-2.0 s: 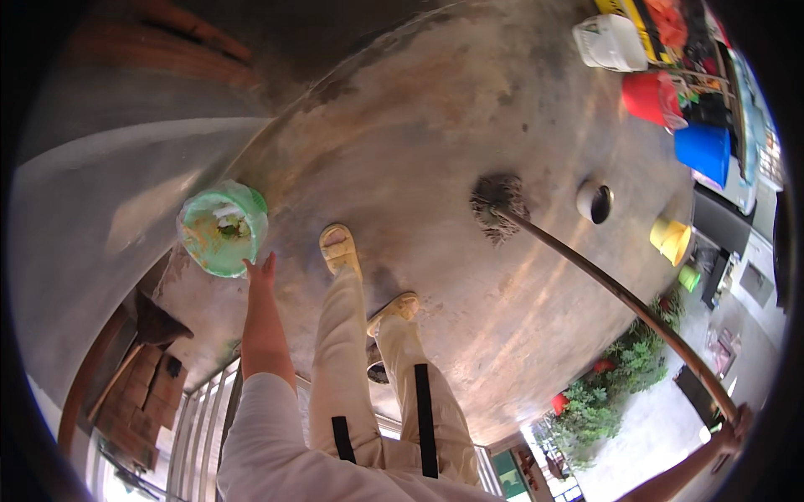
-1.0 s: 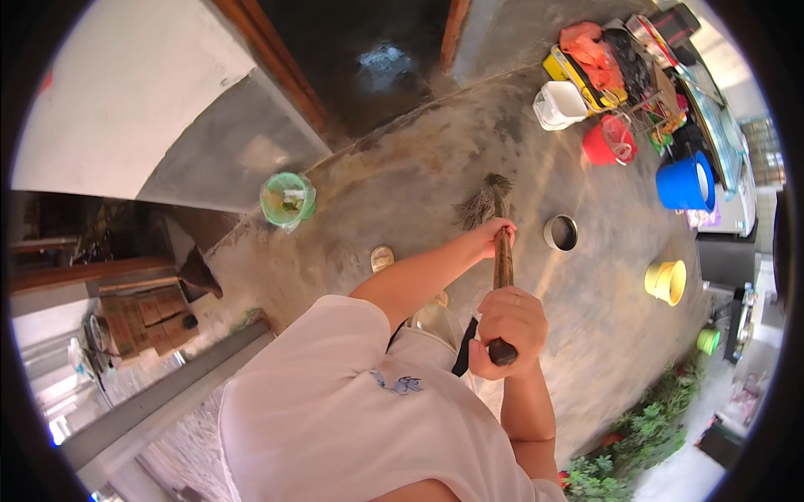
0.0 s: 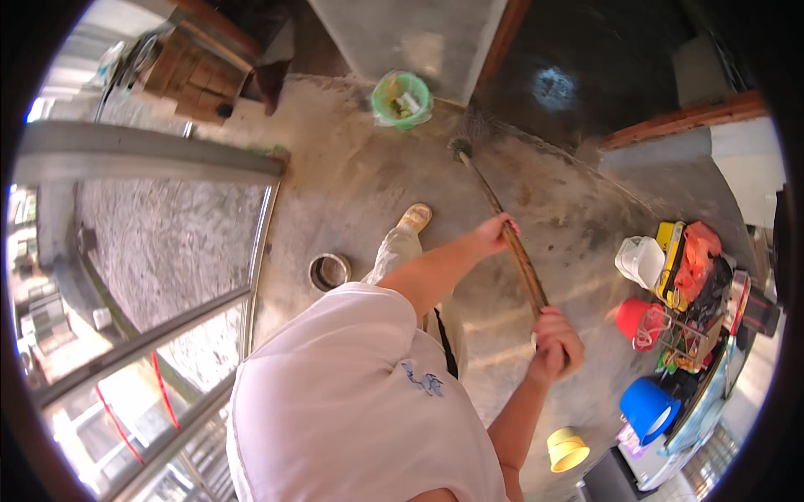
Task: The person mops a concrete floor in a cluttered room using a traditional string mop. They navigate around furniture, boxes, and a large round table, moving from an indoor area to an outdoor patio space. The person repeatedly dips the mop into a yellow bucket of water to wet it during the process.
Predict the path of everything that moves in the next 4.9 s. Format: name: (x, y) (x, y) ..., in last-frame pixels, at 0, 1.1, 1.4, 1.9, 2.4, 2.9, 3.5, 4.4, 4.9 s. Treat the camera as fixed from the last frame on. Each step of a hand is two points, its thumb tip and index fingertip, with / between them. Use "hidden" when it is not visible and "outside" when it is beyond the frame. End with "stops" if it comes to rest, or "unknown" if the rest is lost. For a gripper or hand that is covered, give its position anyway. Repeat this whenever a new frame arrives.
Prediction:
string mop with wooden handle: (498, 211) (256, 288) (257, 331) (259, 283) (358, 236) (387, 288) (315, 350) (358, 398) (455, 275)
stained round metal bowl: (329, 272) (329, 272) (329, 272) (329, 272) (329, 272) (329, 272) (278, 293) stops
left hand: (512, 217)/(511, 222) (289, 274)/(291, 276) (289, 323)/(291, 323) (295, 265)/(302, 263) (397, 205)/(404, 207) (429, 251)/(438, 251) (348, 312)/(355, 310) (376, 365)/(382, 367) (447, 261)/(455, 265)
right hand: (557, 337)/(550, 344) (275, 257)/(279, 262) (255, 300)/(261, 303) (273, 251)/(278, 255) (450, 280)/(449, 275) (525, 307)/(514, 307) (365, 380)/(365, 376) (373, 390)/(378, 392) (569, 300)/(565, 306)

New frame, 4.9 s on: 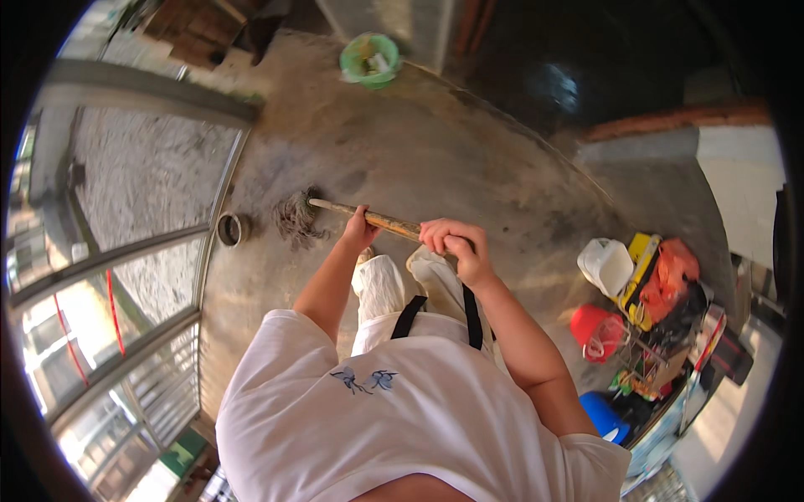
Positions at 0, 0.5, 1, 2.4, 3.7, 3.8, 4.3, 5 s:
string mop with wooden handle: (349, 211) (573, 172) (635, 136) (691, 102) (628, 167) (630, 183) (622, 238) (504, 339)
left hand: (365, 208)/(373, 212) (559, 196)/(558, 207) (611, 179)/(604, 186) (761, 166)/(759, 176) (580, 180)/(578, 172) (574, 192)/(576, 184) (583, 227)/(582, 223) (453, 318)/(447, 315)
right hand: (446, 242)/(443, 250) (669, 263)/(658, 265) (697, 129)/(691, 137) (686, 89)/(681, 81) (649, 108)/(641, 104) (650, 135)/(643, 131) (610, 255)/(607, 249) (410, 440)/(409, 423)

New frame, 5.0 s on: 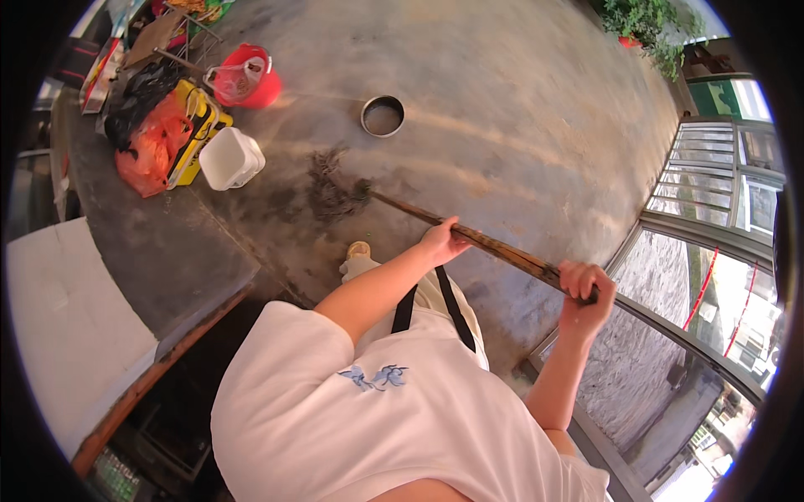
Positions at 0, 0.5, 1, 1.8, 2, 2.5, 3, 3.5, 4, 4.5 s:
string mop with wooden handle: (427, 217) (547, 194) (431, 300) (394, 361) (450, 317) (534, 175) (479, 91) (428, 80) (412, 79) (421, 68)
round metal pot with dark interior: (382, 115) (382, 115) (382, 115) (382, 115) (382, 115) (382, 115) (382, 115) (382, 118) (299, 182) (272, 187)
left hand: (457, 216)/(465, 228) (550, 201)/(547, 205) (452, 269)/(451, 273) (404, 317)/(409, 320) (454, 279)/(454, 283) (523, 182)/(522, 188) (408, 158)/(410, 163) (378, 145)/(381, 149) (310, 207)/(314, 207) (362, 155)/(368, 156)
right hand: (601, 273)/(590, 295) (569, 284)/(579, 292) (529, 393)/(537, 388) (492, 356)/(488, 362) (574, 321)/(567, 327) (568, 277)/(571, 272) (471, 165)/(474, 161) (407, 157)/(407, 152) (402, 158)/(399, 151) (427, 156)/(422, 148)

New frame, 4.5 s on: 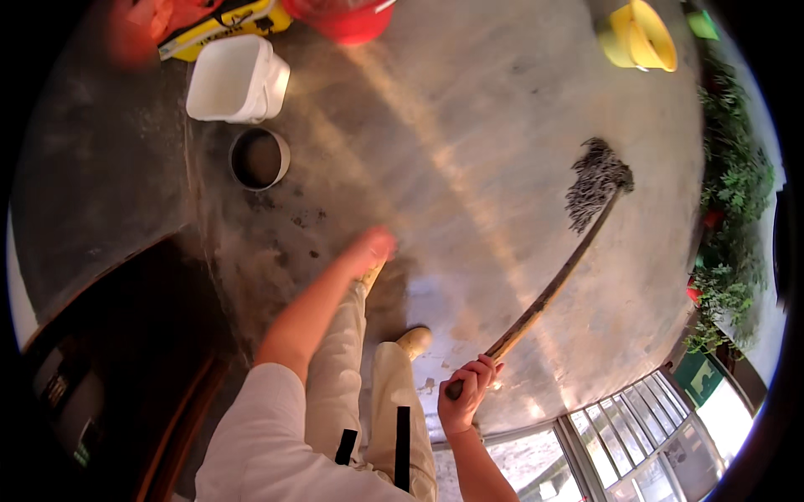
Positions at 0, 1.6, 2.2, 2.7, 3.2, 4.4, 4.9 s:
string mop with wooden handle: (568, 266) (480, 293) hidden hidden hidden hidden hidden
left hand: (387, 234)/(392, 237) (457, 213)/(473, 221) outside outside (653, 10)/(658, 17) (670, 24)/(672, 28) (686, 12)/(690, 17)

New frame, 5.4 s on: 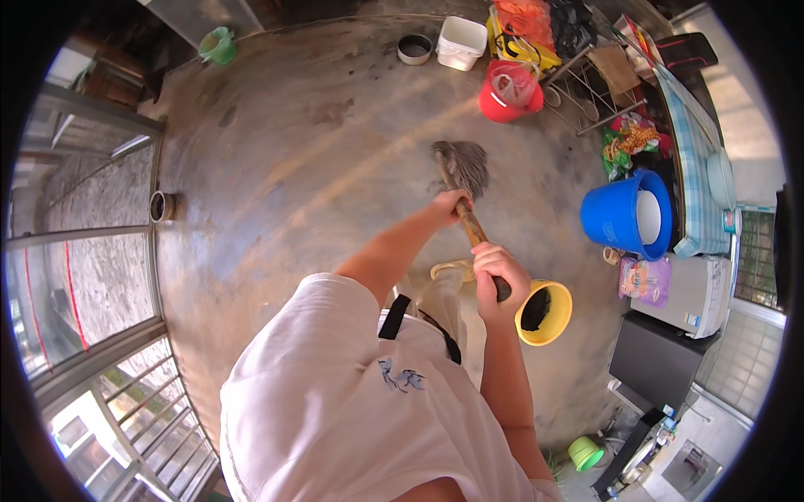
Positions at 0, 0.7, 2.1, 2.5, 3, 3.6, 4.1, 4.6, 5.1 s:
string mop with wooden handle: (459, 201) (295, 287) (629, 334) (625, 369) (636, 394) (630, 440) (601, 471) (597, 455) (601, 448)
left hand: (468, 196)/(467, 198) (327, 268)/(331, 269) (600, 326)/(599, 328) (599, 353)/(598, 354) (615, 381)/(613, 382) (608, 433)/(608, 434) (582, 463)/(582, 463) (586, 448)/(586, 447) (595, 436)/(595, 434)
right hand: (483, 269)/(487, 275) (376, 297)/(384, 304) (643, 401)/(640, 403) (633, 427)/(630, 428) (642, 441)/(640, 443) (625, 475)/(624, 475) outside/(592, 501) (592, 470)/(585, 470) (597, 456)/(595, 455)

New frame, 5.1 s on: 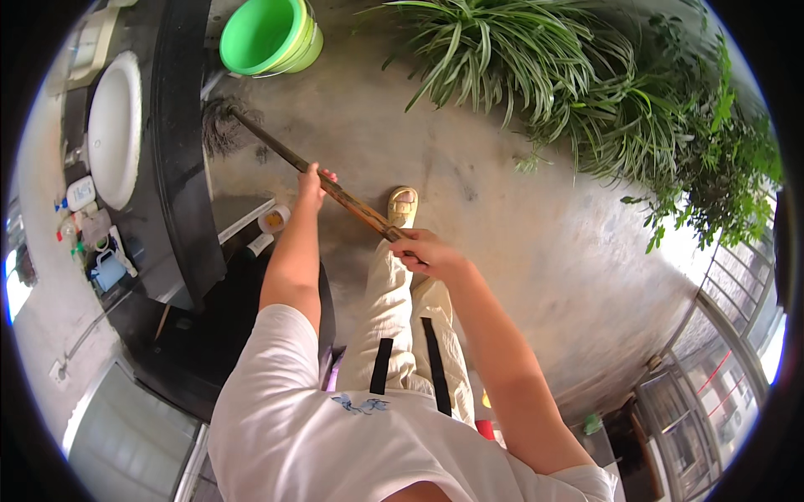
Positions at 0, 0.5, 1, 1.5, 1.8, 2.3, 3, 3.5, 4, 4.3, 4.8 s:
string mop with wooden handle: (301, 166) (427, 237) (433, 175) (469, 203) (509, 306) (545, 351) (590, 286) (594, 292) (578, 336) (562, 351) (609, 304)
left hand: (317, 163)/(320, 170) (461, 282)/(460, 291) (435, 191)/(430, 195) (455, 191)/(451, 202) (492, 300)/(486, 305) (520, 367)/(513, 369) (564, 307)/(557, 308) (567, 297)/(560, 298) (550, 334)/(542, 336) (524, 369)/(519, 366) (576, 314)/(572, 309)
right hand: (394, 249)/(398, 247) (501, 392)/(499, 380) (452, 314)/(446, 308) (491, 326)/(484, 329) (508, 403)/(502, 401) (501, 446)/(497, 438) (554, 398)/(549, 392) (565, 396)/(559, 386) (528, 434)/(528, 416) (493, 433)/(492, 428) (558, 360)/(558, 355)

